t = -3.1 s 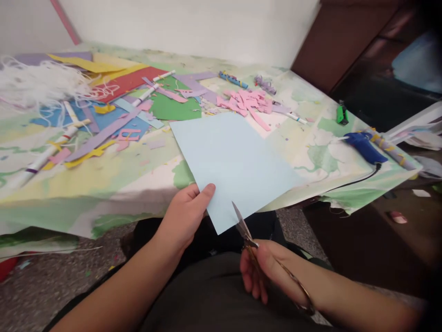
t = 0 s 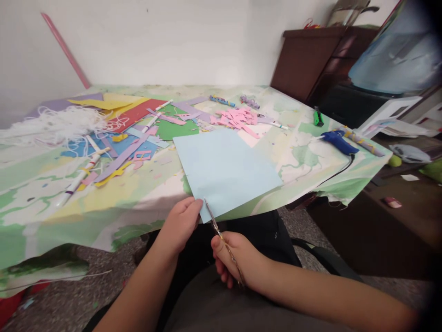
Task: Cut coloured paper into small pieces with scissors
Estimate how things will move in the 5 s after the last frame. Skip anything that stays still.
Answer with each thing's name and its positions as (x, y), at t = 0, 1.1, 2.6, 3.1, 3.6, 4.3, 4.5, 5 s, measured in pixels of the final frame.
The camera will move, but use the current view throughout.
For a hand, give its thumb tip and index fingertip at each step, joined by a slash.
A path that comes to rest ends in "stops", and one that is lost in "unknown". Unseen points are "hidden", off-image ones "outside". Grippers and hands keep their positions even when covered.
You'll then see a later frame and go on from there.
gold-handled scissors: (218, 232) (221, 223) (211, 208) (208, 211) (240, 143) (278, 142) (280, 138) (296, 130)
large light blue paper sheet: (225, 171) (228, 169) (220, 165) (224, 166) (231, 173) (254, 172) (254, 170) (279, 156)
small light blue paper strip: hidden hidden (201, 202) (193, 199) (154, 175) (191, 114) (202, 123) (187, 120)
left hand: (204, 200)/(198, 213) (211, 206)/(209, 222) (206, 207)/(201, 217) (198, 200)/(191, 212) (169, 177)/(167, 183) (197, 109)/(201, 116) (207, 109)/(210, 122) (191, 108)/(193, 116)
right hand: (211, 235)/(215, 255) (213, 219)/(209, 241) (198, 209)/(204, 226) (204, 218)/(211, 235) (237, 153)/(252, 152) (277, 147)/(283, 150) (273, 148)/(283, 149) (291, 137)/(298, 141)

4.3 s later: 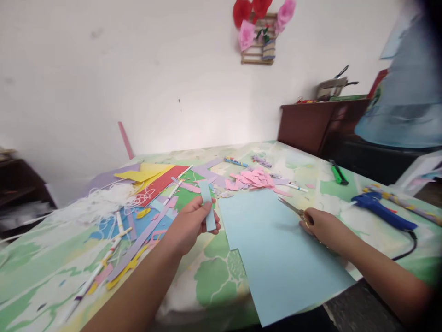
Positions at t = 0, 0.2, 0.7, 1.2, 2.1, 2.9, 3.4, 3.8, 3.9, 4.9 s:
gold-handled scissors: (301, 214) (303, 211) (319, 201) (239, 203) (237, 212) (236, 217) (235, 216) (235, 217) stops
large light blue paper sheet: (280, 251) (278, 250) (306, 228) (308, 218) stops
small light blue paper strip: (208, 206) (218, 214) (203, 206) (207, 208) (214, 208) (218, 209) (216, 210) (218, 210) (220, 209) (220, 213)
left hand: (213, 203)/(217, 204) (223, 201)/(226, 209) (207, 196)/(209, 200) (211, 199)/(214, 200) (216, 206)/(216, 208) (221, 209)/(223, 215) (220, 209)/(222, 216) (223, 210)/(223, 217) (223, 210)/(224, 216) (222, 214)/(224, 221)
right hand: (301, 221)/(310, 225) (297, 222)/(309, 225) (316, 208)/(326, 214) (237, 213)/(252, 208) (233, 223)/(247, 219) (231, 228)/(244, 226) (230, 231)/(244, 226) (230, 230)/(244, 227) (230, 230)/(245, 227) (231, 236)/(245, 229)

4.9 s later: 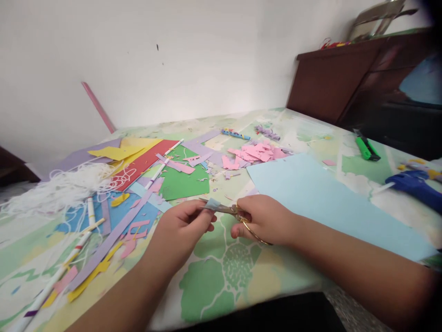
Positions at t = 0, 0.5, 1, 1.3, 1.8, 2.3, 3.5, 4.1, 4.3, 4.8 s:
left hand: (214, 207)/(218, 217) (214, 204)/(216, 218) (211, 206)/(213, 220) (215, 211)/(214, 225) (215, 205)/(218, 219) (217, 208)/(219, 222) (216, 208)/(219, 224) (212, 207)/(215, 224) (214, 211)/(219, 225) (213, 208)/(218, 225)

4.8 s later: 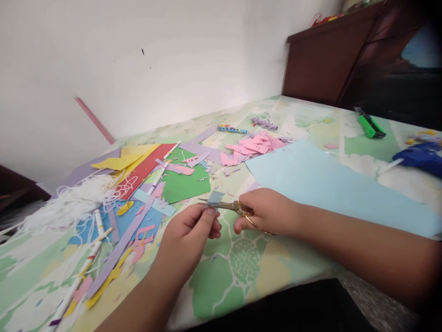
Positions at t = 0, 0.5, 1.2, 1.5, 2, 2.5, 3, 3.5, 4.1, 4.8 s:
left hand: (213, 207)/(219, 224) (212, 209)/(217, 226) (210, 215)/(214, 233) (213, 212)/(216, 234) (211, 209)/(216, 225) (216, 211)/(219, 227) (213, 212)/(217, 231) (216, 212)/(220, 227) (214, 211)/(217, 229) (212, 215)/(215, 236)
right hand: (232, 230)/(250, 218) (231, 231)/(249, 220) (231, 238)/(250, 223) (230, 241)/(250, 224) (232, 231)/(253, 219) (231, 233)/(252, 221) (233, 235)/(252, 222) (232, 234)/(252, 223) (234, 236)/(252, 225) (234, 238)/(252, 225)

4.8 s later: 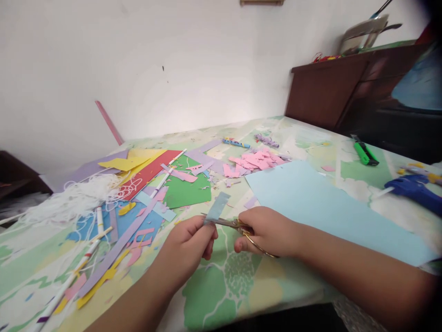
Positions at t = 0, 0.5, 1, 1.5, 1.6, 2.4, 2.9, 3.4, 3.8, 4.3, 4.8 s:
small light blue paper strip: (217, 208) (216, 207) (215, 205) (217, 206) (217, 207) (219, 203) (222, 206) (216, 211) (222, 208) (220, 200) (223, 203)
left hand: (213, 224)/(214, 244) (213, 225)/(216, 244) (213, 221)/(216, 240) (214, 221)/(216, 240) (214, 220)/(218, 236) (214, 220)/(219, 229) (215, 221)/(218, 242) (213, 219)/(219, 235) (216, 220)/(219, 237) (214, 221)/(219, 234) (212, 223)/(217, 247)
right hand: (231, 248)/(249, 238) (230, 249)/(248, 239) (232, 247)/(251, 237) (230, 247)/(249, 235) (230, 245)/(249, 234) (231, 239)/(252, 232) (231, 244)/(250, 236) (232, 244)/(251, 235) (231, 242)/(251, 237) (233, 244)/(253, 235) (232, 252)/(251, 244)

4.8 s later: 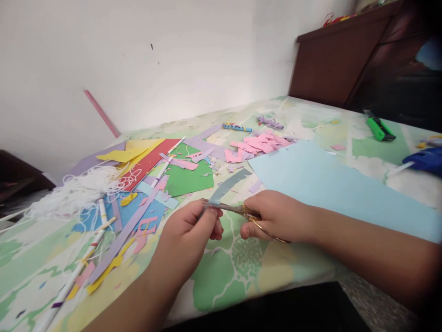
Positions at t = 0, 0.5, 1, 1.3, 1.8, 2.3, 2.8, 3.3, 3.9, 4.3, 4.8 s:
small light blue paper strip: (227, 185) (226, 186) (226, 184) (227, 188) (225, 194) (220, 195) (228, 193) (224, 218) (237, 203) (232, 213) (224, 215)
left hand: (216, 207)/(223, 231) (217, 210)/(221, 235) (219, 207)/(224, 219) (219, 208)/(225, 223) (218, 209)/(222, 226) (219, 210)/(223, 227) (218, 208)/(224, 221) (216, 204)/(217, 228) (215, 206)/(221, 225) (213, 204)/(219, 227) (211, 203)/(216, 226)

